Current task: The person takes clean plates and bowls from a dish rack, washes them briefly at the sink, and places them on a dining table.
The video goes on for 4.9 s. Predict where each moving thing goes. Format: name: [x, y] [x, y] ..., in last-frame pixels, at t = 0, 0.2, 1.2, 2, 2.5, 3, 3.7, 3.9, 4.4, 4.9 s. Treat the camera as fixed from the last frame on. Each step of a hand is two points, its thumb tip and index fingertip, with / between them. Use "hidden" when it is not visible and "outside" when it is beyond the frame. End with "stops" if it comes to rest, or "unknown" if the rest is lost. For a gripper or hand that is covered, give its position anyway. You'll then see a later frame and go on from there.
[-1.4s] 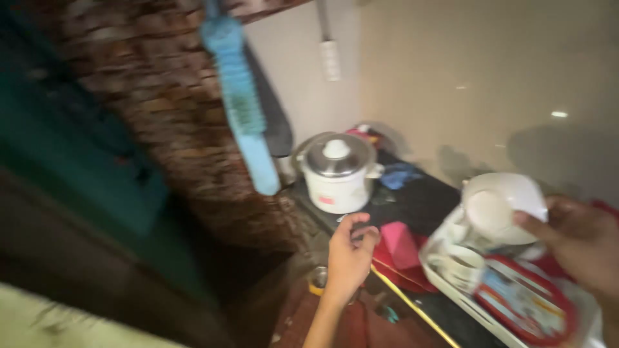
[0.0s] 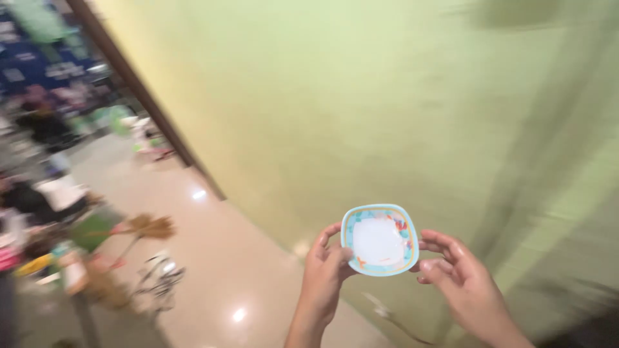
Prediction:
small square white bowl with colorful rim: [379, 240] [302, 219] [133, 143] [84, 115] [81, 94] [62, 94] [47, 85] [45, 81] [34, 81] [36, 69]
left hand: [348, 250]/[345, 224] [277, 234]/[277, 214] [108, 154]/[111, 148] [64, 121]/[67, 117] [67, 98]/[68, 96] [48, 98]/[50, 97] [34, 88]/[37, 87] [34, 84]/[35, 83] [26, 84]/[28, 84] [26, 72]/[30, 72]
right hand: [429, 263]/[424, 236] [340, 229]/[335, 213] [157, 138]/[153, 137] [103, 112]/[101, 111] [97, 92]/[95, 91] [74, 91]/[73, 91] [58, 84]/[58, 83] [56, 79]/[55, 79] [45, 78]/[44, 78] [44, 69]/[44, 68]

